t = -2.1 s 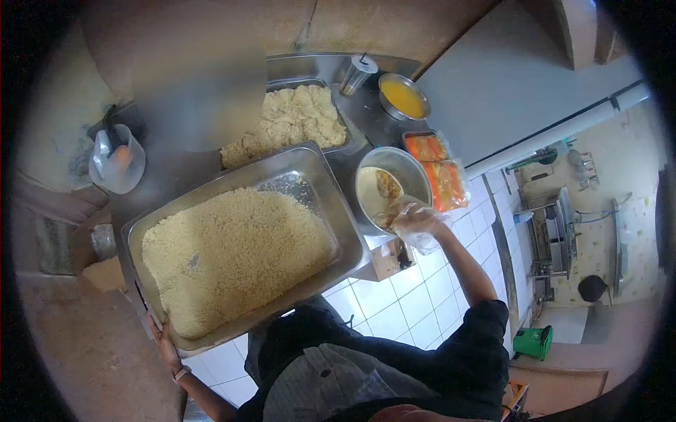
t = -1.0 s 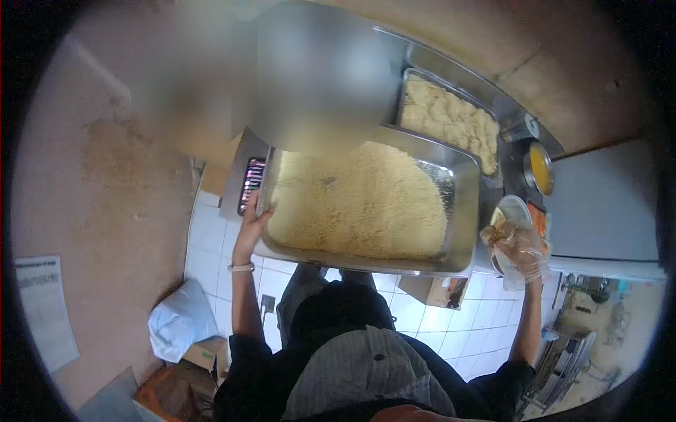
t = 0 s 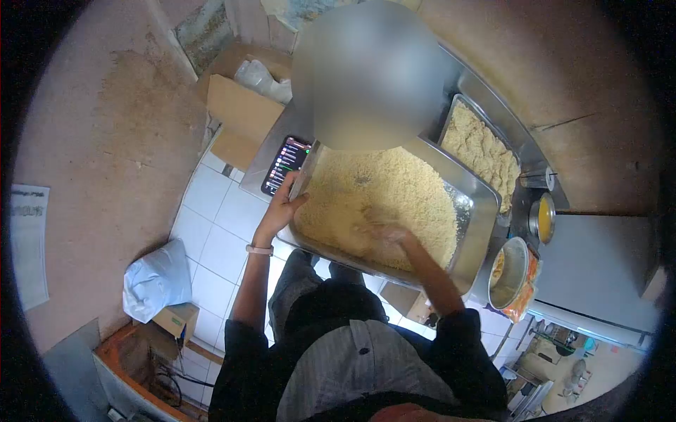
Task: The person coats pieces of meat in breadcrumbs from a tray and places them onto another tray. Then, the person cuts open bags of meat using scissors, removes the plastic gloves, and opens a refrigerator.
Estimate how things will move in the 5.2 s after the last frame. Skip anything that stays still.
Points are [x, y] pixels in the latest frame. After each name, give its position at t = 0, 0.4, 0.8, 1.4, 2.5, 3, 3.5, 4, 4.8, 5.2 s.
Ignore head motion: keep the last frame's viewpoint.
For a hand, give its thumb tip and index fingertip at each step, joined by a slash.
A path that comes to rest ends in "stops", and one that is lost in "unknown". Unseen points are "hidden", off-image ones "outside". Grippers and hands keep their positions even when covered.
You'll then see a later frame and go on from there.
piece of meat: [354, 224] [352, 212] [353, 200] [366, 205] [364, 160] [380, 199] [471, 183] [482, 142] [481, 156] [481, 156]
left hand: [308, 196]/[307, 176] [307, 197]/[306, 176] [306, 198]/[307, 176] [306, 198]/[308, 176] [306, 198]/[305, 175] [307, 200]/[308, 175] [309, 200]/[305, 173] [305, 201]/[292, 174] [298, 197]/[284, 171] [289, 195]/[275, 171]
right hand: [377, 216]/[365, 213] [356, 229]/[352, 209] [339, 198]/[338, 177] [360, 202]/[362, 184] [348, 157]/[358, 143] [369, 204]/[384, 194] [481, 193]/[490, 177] [476, 139]/[479, 129] [510, 267]/[509, 266] [499, 268]/[500, 266]

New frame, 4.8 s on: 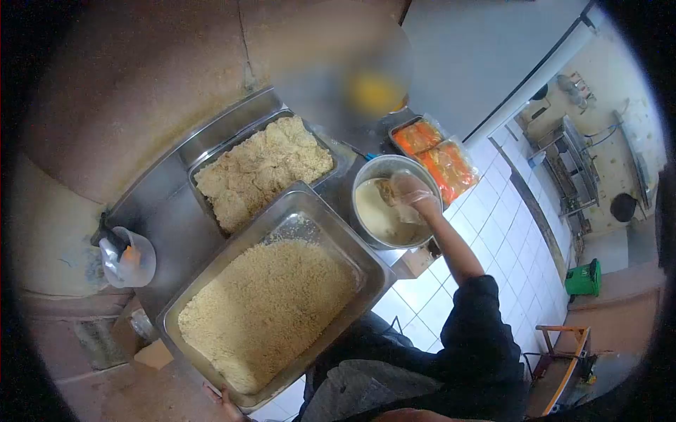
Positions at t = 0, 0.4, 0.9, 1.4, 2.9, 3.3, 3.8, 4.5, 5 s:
piece of meat: [389, 192] [392, 193] [386, 195] [388, 196] [431, 204] [358, 256] [248, 344] [264, 335] [237, 352]
right hand: [396, 189]/[396, 186] [395, 192]/[395, 188] [388, 197]/[390, 191] [389, 198]/[388, 191] [431, 200]/[437, 194] [359, 271]/[355, 254] [240, 354]/[227, 340] [270, 337]/[264, 333] [240, 387]/[232, 369]

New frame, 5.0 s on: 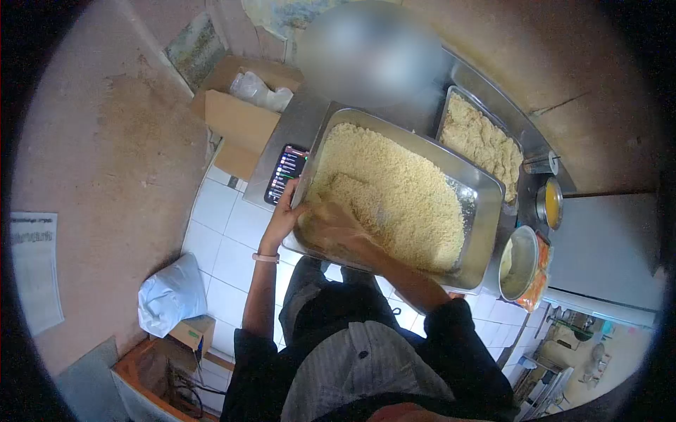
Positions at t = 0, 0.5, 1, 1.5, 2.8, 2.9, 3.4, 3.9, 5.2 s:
piece of meat: [340, 200] [353, 176] [370, 199] [364, 187] [456, 200] [478, 183] [490, 136] [476, 151] [496, 162]
left hand: [310, 207]/[307, 182] [308, 205]/[305, 181] [308, 208]/[306, 181] [309, 208]/[306, 182] [309, 211]/[307, 185] [310, 212]/[308, 186] [305, 211]/[289, 185] [302, 211]/[286, 187] [300, 207]/[283, 181]
right hand: [312, 223]/[319, 204] [346, 175]/[352, 158] [363, 207]/[366, 186] [355, 187]/[360, 172] [450, 210]/[457, 184] [479, 196]/[490, 173] [496, 148]/[493, 125] [470, 157]/[472, 152] [496, 270]/[497, 268]

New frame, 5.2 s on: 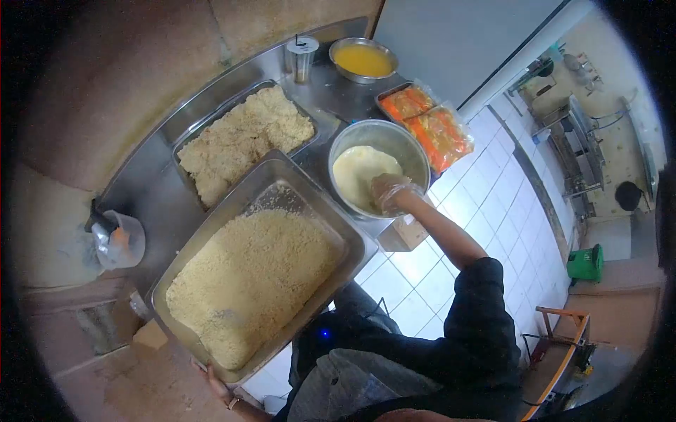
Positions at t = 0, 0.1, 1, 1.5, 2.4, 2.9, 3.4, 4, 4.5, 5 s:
blue-handled scissors: [354, 123] [354, 123] [354, 123] [354, 123] [354, 123] [354, 123] [354, 123] [356, 127] [404, 87] [482, 146]
empty clear plastic bag: hidden hidden [395, 88] [395, 88] [328, 95] [322, 108] [384, 92] [431, 221] [419, 213] [419, 213]
left hand: [209, 364]/[192, 359] [208, 364]/[192, 357] [340, 197]/[321, 179] [421, 155]/[421, 139] [276, 272]/[262, 266] [296, 214]/[272, 195] [354, 107]/[351, 92] [356, 129]/[363, 119] [414, 100]/[414, 84] [488, 150]/[490, 142]
right hand: [376, 194]/[377, 189] [378, 189]/[380, 185] [488, 126]/[484, 125] [398, 142]/[388, 136] [324, 107]/[325, 98] [319, 124]/[318, 113] [432, 94]/[433, 94] [452, 218]/[452, 217] [491, 158]/[495, 151] [497, 161]/[497, 155]

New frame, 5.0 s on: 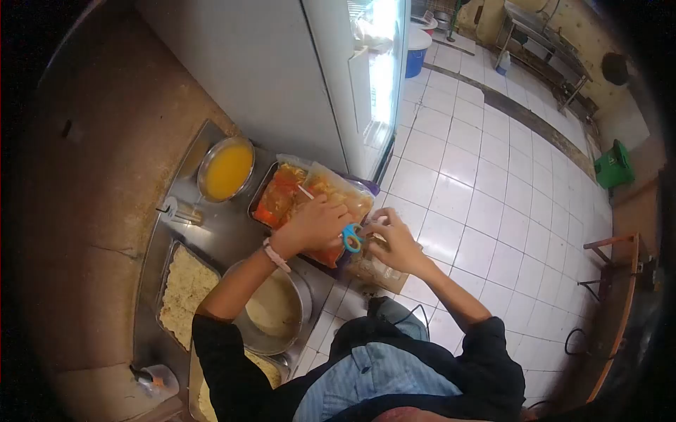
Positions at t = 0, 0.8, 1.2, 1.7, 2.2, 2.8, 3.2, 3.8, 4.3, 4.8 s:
blue-handled scissors: [343, 231] [404, 245] [398, 224] [404, 226] [398, 202] [381, 206] [397, 214] [374, 185] [354, 179] [311, 182]
plastic bag of marinated meat: [336, 211] [336, 220] [333, 217] [326, 213] [326, 208] [324, 214] [325, 212] [318, 203] [312, 204] [306, 205]
left hand: [348, 237]/[348, 222] [373, 196]/[366, 195] [367, 182]/[362, 179] [354, 176]/[353, 176] [346, 163]/[344, 155] [351, 189]/[342, 188] [360, 185]/[357, 182] [352, 162]/[347, 157] [353, 154]/[348, 151] [347, 135]/[342, 133]
right hand: [370, 242]/[369, 231] [400, 249]/[397, 253] [397, 237]/[405, 230] [413, 239]/[412, 214] [407, 213]/[404, 191] [399, 220]/[392, 186] [403, 235]/[408, 208] [380, 202]/[378, 181] [362, 186]/[362, 170] [315, 194]/[323, 182]

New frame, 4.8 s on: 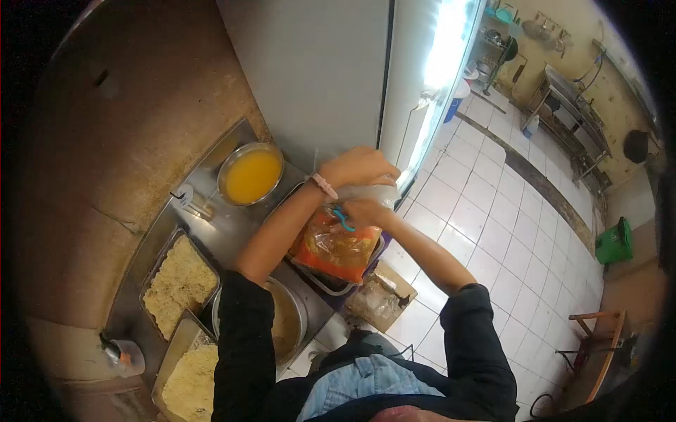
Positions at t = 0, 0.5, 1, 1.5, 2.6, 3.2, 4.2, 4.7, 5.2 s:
blue-handled scissors: [338, 214] [401, 245] [400, 225] [386, 208] [349, 200] [337, 192] [329, 193] [316, 198] [338, 216]
clear plastic bag top strip: hidden hidden hidden hidden [325, 187] [295, 174] [300, 168] [301, 130] [311, 196]
left hand: [393, 185]/[387, 180] [363, 201]/[370, 188] [384, 200]/[383, 194] [369, 176]/[365, 173] [364, 171]/[360, 168] [309, 137]/[302, 141] [313, 132]/[308, 135] [293, 86]/[293, 92] [318, 179]/[324, 168]
right hand: [340, 228]/[350, 217] [394, 260]/[409, 244] [395, 240]/[411, 234] [393, 223]/[397, 212] [356, 202]/[347, 190] [352, 198]/[345, 188] [340, 200]/[339, 183] [326, 199]/[318, 188] [346, 216]/[346, 209]

